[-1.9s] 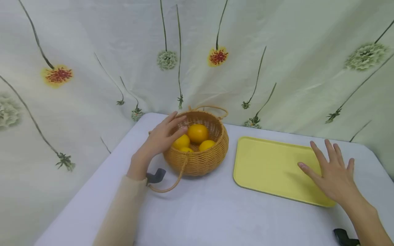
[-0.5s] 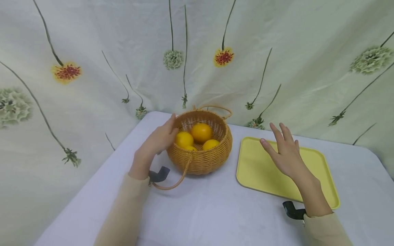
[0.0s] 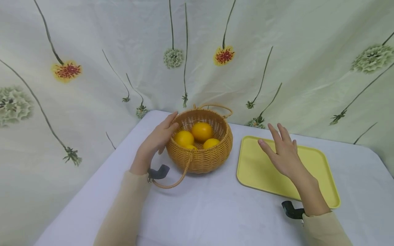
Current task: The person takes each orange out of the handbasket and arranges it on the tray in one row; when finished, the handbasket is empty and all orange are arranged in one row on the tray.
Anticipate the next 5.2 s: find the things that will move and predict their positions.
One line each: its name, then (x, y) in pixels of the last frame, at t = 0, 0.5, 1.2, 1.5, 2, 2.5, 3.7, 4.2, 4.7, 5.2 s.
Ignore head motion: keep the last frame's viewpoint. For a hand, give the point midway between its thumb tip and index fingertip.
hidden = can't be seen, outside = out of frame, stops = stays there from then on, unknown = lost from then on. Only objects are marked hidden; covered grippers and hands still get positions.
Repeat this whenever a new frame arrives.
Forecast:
yellow-orange orange: (184, 139) (184, 139) (184, 139) (184, 139) (184, 139) (181, 137) (185, 134) (203, 125) (247, 123) (256, 131)
right hand: (256, 132) (252, 134) (240, 132) (219, 125) (191, 118) (172, 132) (178, 131) (194, 123) (237, 121) (248, 129)

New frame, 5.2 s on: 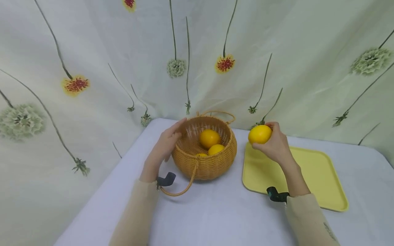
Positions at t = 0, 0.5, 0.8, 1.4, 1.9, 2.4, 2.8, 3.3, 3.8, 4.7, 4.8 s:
yellow-orange orange: (260, 135) (255, 143) (256, 142) (257, 142) (254, 142) stops
darker round orange: (209, 139) (209, 139) (209, 139) (209, 139) (209, 139) (209, 139) (209, 139) (209, 139) (205, 139) (196, 145) (195, 145)
right hand: (252, 134) (248, 141) (247, 140) (247, 140) (245, 141) (247, 137) (243, 129) (214, 122) (194, 130) (187, 144) (186, 144)

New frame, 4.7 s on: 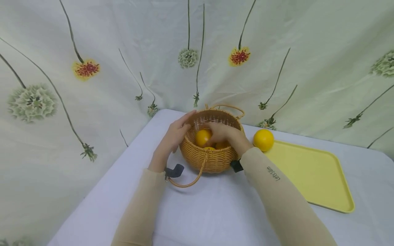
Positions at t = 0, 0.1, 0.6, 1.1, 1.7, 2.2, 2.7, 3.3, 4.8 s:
darker round orange: (204, 138) (204, 138) (201, 139) (201, 136) (215, 124) (262, 126) (285, 127) (286, 144) (287, 145)
right hand: (194, 136) (194, 137) (193, 136) (193, 133) (205, 123) (252, 124) (276, 124) (277, 141) (245, 125)

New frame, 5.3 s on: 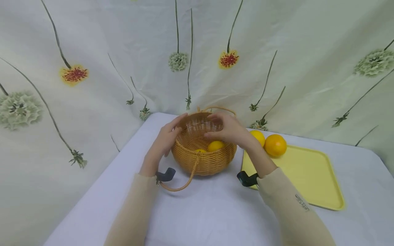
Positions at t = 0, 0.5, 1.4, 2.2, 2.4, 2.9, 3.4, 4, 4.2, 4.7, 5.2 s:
yellow-orange orange: (201, 152) hidden hidden (196, 137) (199, 134) (227, 132) (271, 135) (297, 138) (302, 141) (297, 149) (296, 148)
right hand: (199, 127) (188, 145) (191, 153) (187, 137) (189, 134) (216, 131) (259, 133) (286, 136) (290, 139) (285, 146) (284, 146)

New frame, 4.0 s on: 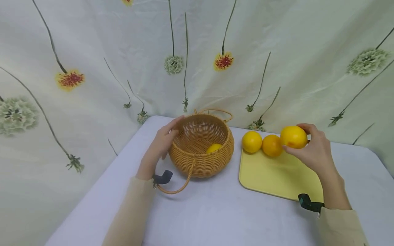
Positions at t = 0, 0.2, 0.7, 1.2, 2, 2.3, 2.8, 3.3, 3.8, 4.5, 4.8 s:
yellow-orange orange: (294, 138) (298, 141) (294, 149) stops
right hand: (283, 136) (287, 139) (282, 147) (281, 146) (283, 136) (283, 137) (283, 138) (281, 138) (281, 138) (279, 139) (278, 138)

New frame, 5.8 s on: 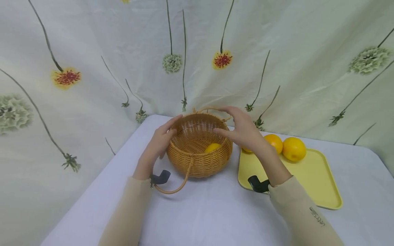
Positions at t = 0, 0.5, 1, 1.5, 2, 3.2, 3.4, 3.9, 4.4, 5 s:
yellow oval orange: (213, 148) (213, 148) (213, 148) (197, 149) (192, 151) (203, 132) (212, 128) (251, 137) (287, 147) (317, 145)
right hand: (209, 120) (194, 129) (192, 142) (189, 150) (184, 152) (194, 133) (201, 126) (241, 135) (276, 143) (311, 142)

